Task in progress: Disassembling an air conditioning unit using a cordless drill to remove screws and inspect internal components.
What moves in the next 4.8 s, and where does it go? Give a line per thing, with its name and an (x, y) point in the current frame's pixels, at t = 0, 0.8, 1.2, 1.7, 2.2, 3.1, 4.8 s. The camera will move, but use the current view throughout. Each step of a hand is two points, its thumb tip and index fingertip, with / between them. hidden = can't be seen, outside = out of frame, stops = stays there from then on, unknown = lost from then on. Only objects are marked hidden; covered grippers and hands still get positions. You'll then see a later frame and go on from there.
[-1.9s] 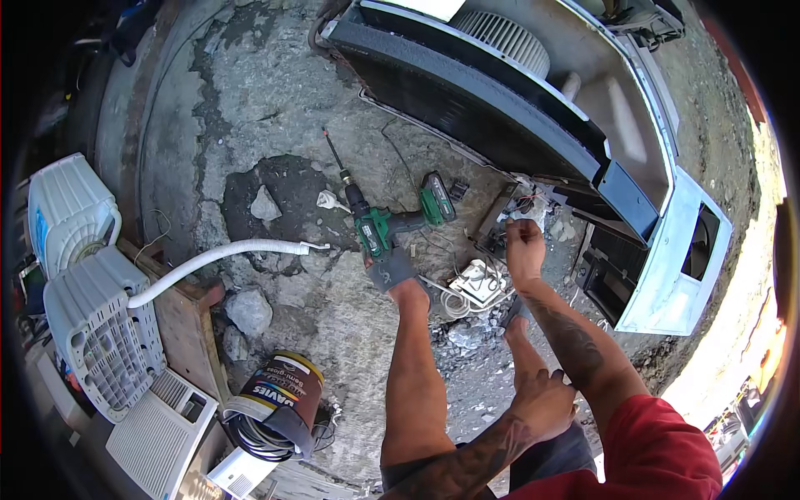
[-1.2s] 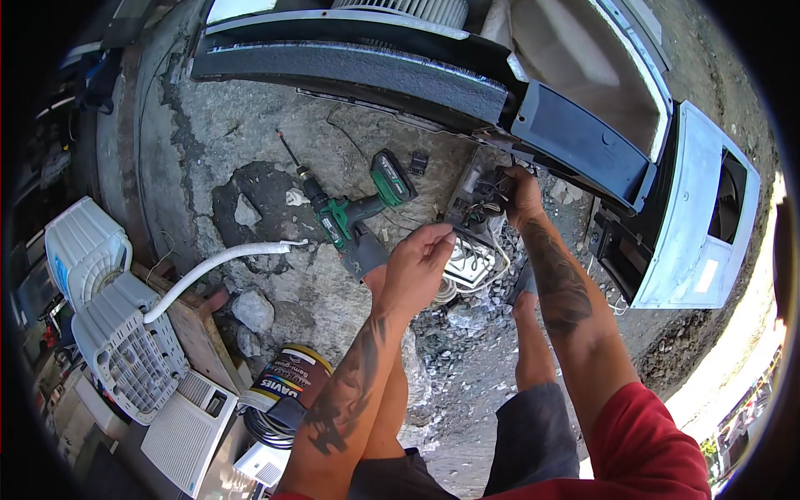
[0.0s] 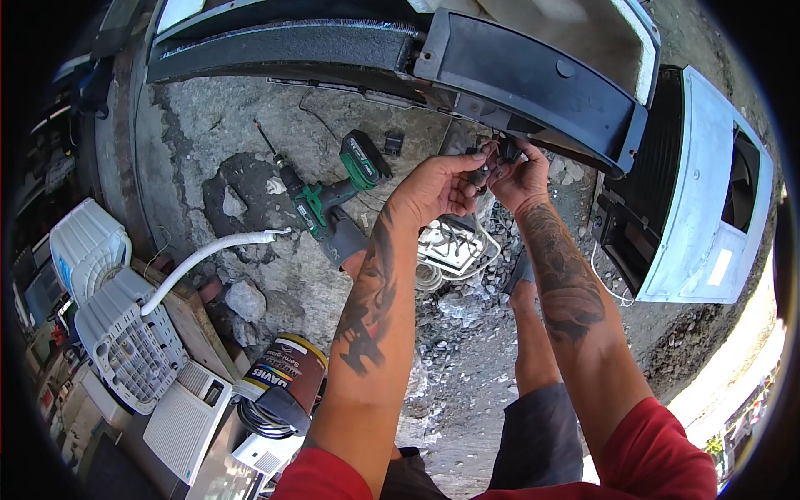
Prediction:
gray metal control box with white power cord: (464, 169) (464, 169) (467, 164) (457, 196) (500, 272) (654, 399) (582, 272)
left hand: (481, 160)/(476, 182) (487, 184)/(464, 157) (467, 194)/(444, 160) (426, 230)/(430, 226) (457, 302)/(455, 298) (506, 333)/(503, 302) (527, 363)/(513, 300)
right hand: (519, 135)/(500, 135) (499, 143)/(494, 157) (518, 140)/(500, 148) (497, 181)/(495, 202) (513, 319)/(509, 308) (638, 478)/(636, 456) (613, 332)/(610, 312)

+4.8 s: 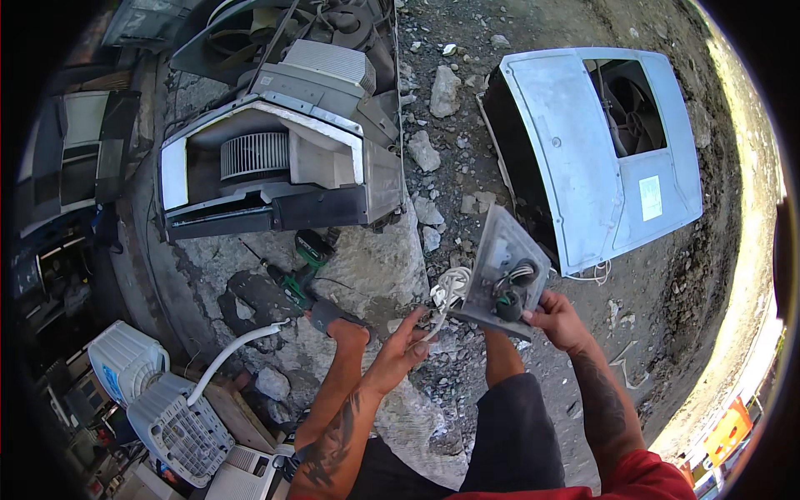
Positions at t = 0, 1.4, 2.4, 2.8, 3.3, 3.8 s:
gray metal control box with white power cord: (504, 275) (381, 358) (411, 414) (330, 457) (192, 477) (171, 459)
white control panel with wires: (448, 291) (448, 291) (464, 304) (456, 355) (159, 451) hidden
left hand: (424, 350)/(421, 314) (356, 388)/(348, 348) (402, 434)/(400, 397) (326, 484)/(319, 433) outside/(203, 480) (178, 475)/(184, 468)
right hand: (526, 311)/(519, 296) (494, 174)/(497, 173) (469, 293)/(467, 291) (474, 336)/(483, 317) (177, 378)/(182, 360) (47, 384)/(56, 375)

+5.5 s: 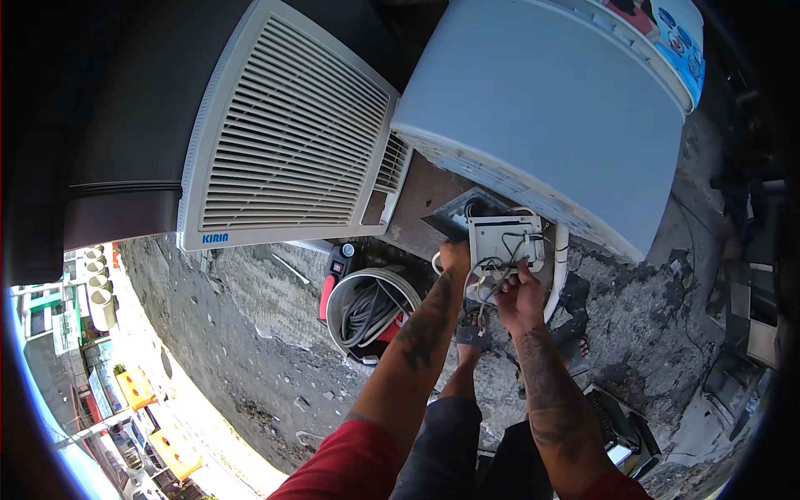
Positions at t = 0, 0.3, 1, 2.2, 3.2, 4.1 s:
gray metal control box with white power cord: (458, 216) (432, 232) hidden hidden hidden hidden
white control panel with wires: (505, 244) (469, 232) (450, 225) stops
left hand: (473, 248)/(468, 246) (450, 248)/(449, 246) (452, 317)/(457, 313) (476, 336)/(481, 346) (684, 246)/(680, 244) unknown
right hand: (523, 259)/(515, 271) (489, 243)/(481, 253) (476, 246)/(470, 259) (475, 363)/(478, 355) (676, 384)/(675, 381) (695, 315)/(691, 314)

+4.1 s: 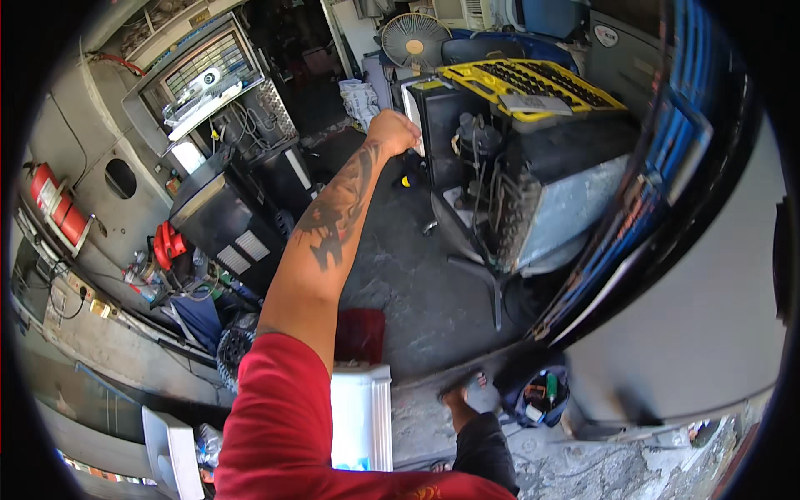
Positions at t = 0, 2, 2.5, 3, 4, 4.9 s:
left hand: (425, 143)/(423, 137) (554, 478)/(550, 473) outside outside outside outside

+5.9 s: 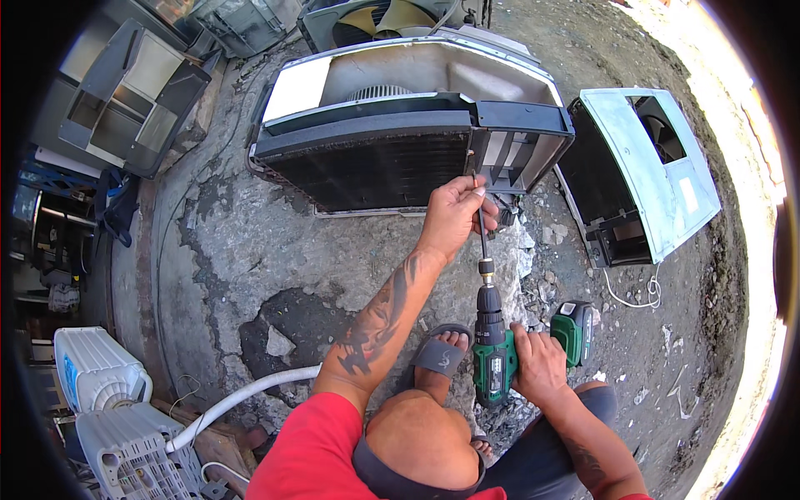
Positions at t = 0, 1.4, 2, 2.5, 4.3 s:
green cordless drill: (502, 357) (494, 350) (498, 356) (493, 354) (493, 340)
left hand: (481, 187)/(487, 182) (487, 171)/(485, 170) (490, 97)/(472, 102) (480, 95)/(464, 84) (472, 205)/(477, 202)
right hand: (516, 366)/(517, 323) (504, 353)/(509, 321) (507, 350)/(513, 329) (505, 354)/(511, 327) (513, 338)/(509, 316)

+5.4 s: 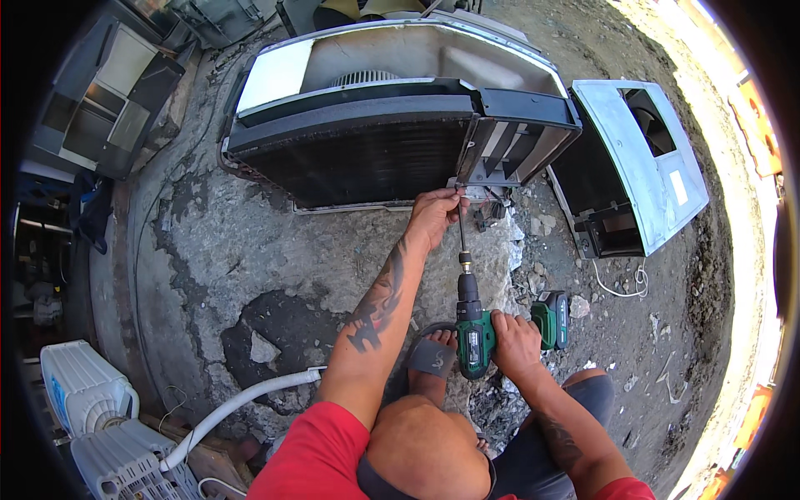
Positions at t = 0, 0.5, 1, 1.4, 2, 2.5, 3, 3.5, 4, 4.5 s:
green cordless drill: (484, 336) (500, 355) (519, 371) (514, 373) (496, 337) (507, 372) (511, 348) (478, 338) (472, 338) (471, 337)
left hand: (458, 195)/(465, 192) (460, 187)/(464, 188) (457, 182)/(458, 181) (462, 200)/(469, 200) (563, 425)/(554, 457) (381, 283)/(375, 271) (423, 226)/(418, 246) (454, 215)/(458, 216) (450, 212)/(453, 209) (450, 212)/(453, 210)
right hand: (501, 332)/(498, 317) (518, 354)/(514, 331) (537, 374)/(535, 349) (535, 376)/(532, 350) (525, 376)/(519, 353) (522, 373)/(516, 348) (520, 355)/(523, 320) (499, 346)/(496, 324) (490, 345)/(488, 323) (489, 343)/(487, 324)

